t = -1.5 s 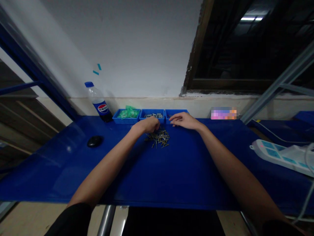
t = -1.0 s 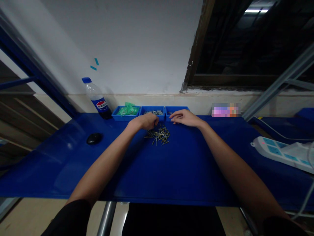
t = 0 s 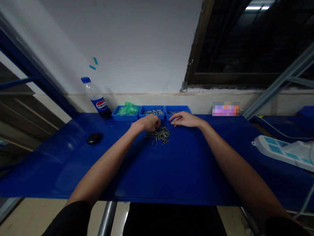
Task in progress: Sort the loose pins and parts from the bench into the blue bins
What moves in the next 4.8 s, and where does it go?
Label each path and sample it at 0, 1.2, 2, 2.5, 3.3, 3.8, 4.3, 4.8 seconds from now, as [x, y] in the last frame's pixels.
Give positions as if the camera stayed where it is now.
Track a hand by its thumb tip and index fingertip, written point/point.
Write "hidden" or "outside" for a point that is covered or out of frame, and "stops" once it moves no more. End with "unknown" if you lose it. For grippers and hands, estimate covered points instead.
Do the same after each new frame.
left hand: [152, 129]/[158, 128] [166, 119]/[166, 115] [145, 129]/[153, 130] [147, 129]/[154, 130] [164, 121]/[165, 117] [162, 125]/[163, 119] [152, 134]/[156, 129] [149, 129]/[155, 131]
right hand: [171, 124]/[168, 122] [169, 121]/[168, 119] [171, 114]/[170, 113] [170, 115]/[169, 115] [167, 123]/[166, 121] [168, 120]/[168, 118] [173, 113]/[172, 111] [172, 114]/[170, 113]

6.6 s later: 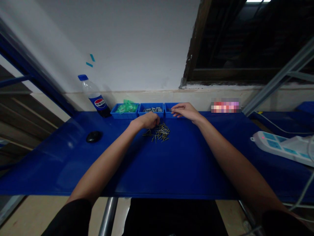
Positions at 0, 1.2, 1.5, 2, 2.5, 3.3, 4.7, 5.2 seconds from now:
left hand: [151, 124]/[157, 126] [164, 115]/[165, 112] [158, 119]/[161, 117] [144, 126]/[151, 124] [141, 128]/[148, 127] [166, 113]/[163, 113] [155, 123]/[160, 123] [161, 119]/[164, 118]
right hand: [172, 110]/[171, 111] [168, 121]/[169, 118] [171, 114]/[171, 113] [173, 110]/[172, 107] [172, 111]/[171, 110] [168, 116]/[168, 114] [170, 112]/[169, 111] [168, 118]/[166, 116]

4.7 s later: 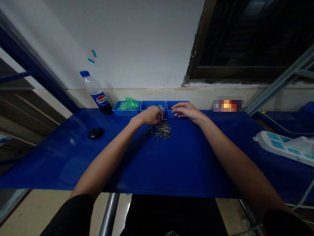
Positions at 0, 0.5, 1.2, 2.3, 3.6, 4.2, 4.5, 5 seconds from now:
left hand: [157, 121]/[162, 121] [163, 117]/[166, 116] [154, 124]/[160, 123] [166, 116]/[166, 113] [160, 123]/[163, 125] [162, 118]/[164, 120] [163, 120]/[164, 121] [164, 121]/[164, 121]
right hand: [172, 110]/[171, 109] [170, 116]/[168, 114] [176, 107]/[175, 104] [170, 114]/[169, 112] [174, 109]/[173, 107] [170, 112]/[170, 112] [169, 117]/[169, 114] [168, 118]/[167, 117]

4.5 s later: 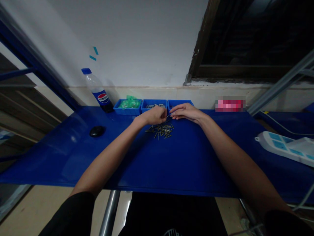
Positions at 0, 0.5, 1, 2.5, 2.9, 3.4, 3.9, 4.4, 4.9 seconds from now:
left hand: [164, 119]/[165, 119] [165, 120]/[166, 120] [165, 120]/[164, 120] [162, 118]/[167, 114] [165, 116]/[166, 115] [164, 123]/[170, 122] [160, 120]/[166, 119] [170, 116]/[170, 110] [171, 117]/[168, 111]
right hand: [171, 116]/[170, 113] [169, 117]/[169, 115] [170, 116]/[170, 114] [170, 113]/[170, 113] [173, 110]/[173, 110] [177, 106]/[176, 105] [175, 108]/[174, 108] [170, 116]/[169, 115] [171, 116]/[170, 115]

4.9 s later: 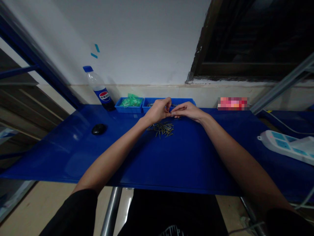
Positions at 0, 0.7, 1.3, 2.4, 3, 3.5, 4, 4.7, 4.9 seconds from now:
thin metal pin: [171, 113] [176, 106] hidden hidden hidden hidden hidden hidden hidden
thin metal pin: hidden hidden hidden [175, 124] [175, 124] [175, 124] [176, 125] [178, 112] [176, 106]
left hand: [172, 115]/[170, 109] [165, 120]/[173, 120] [164, 118]/[164, 119] [169, 120]/[170, 120] [167, 118]/[169, 118] [171, 112]/[171, 110] [176, 125]/[182, 127] [175, 113]/[179, 113] [172, 107]/[176, 105]
right hand: [173, 114]/[171, 113] [178, 108]/[176, 107] [177, 124]/[174, 122] [179, 105]/[177, 102] [175, 109]/[174, 108] [175, 110]/[174, 109] [178, 105]/[177, 103] [183, 103]/[179, 101] [176, 103]/[174, 104]

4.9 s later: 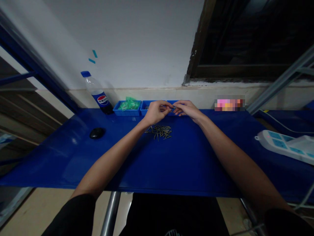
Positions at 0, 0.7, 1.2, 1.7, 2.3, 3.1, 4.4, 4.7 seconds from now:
left hand: [170, 110]/[173, 108] [168, 111]/[169, 108] [165, 125]/[168, 126] [166, 119]/[168, 118] [168, 115]/[168, 112] [168, 115]/[169, 113] [160, 126]/[164, 127] [161, 126]/[163, 127]
right hand: [173, 106]/[171, 106] [172, 110]/[172, 109] [176, 105]/[175, 103] [176, 106]/[174, 106] [171, 112]/[171, 111] [171, 113]/[171, 111] [176, 105]/[176, 103] [175, 106]/[175, 105]

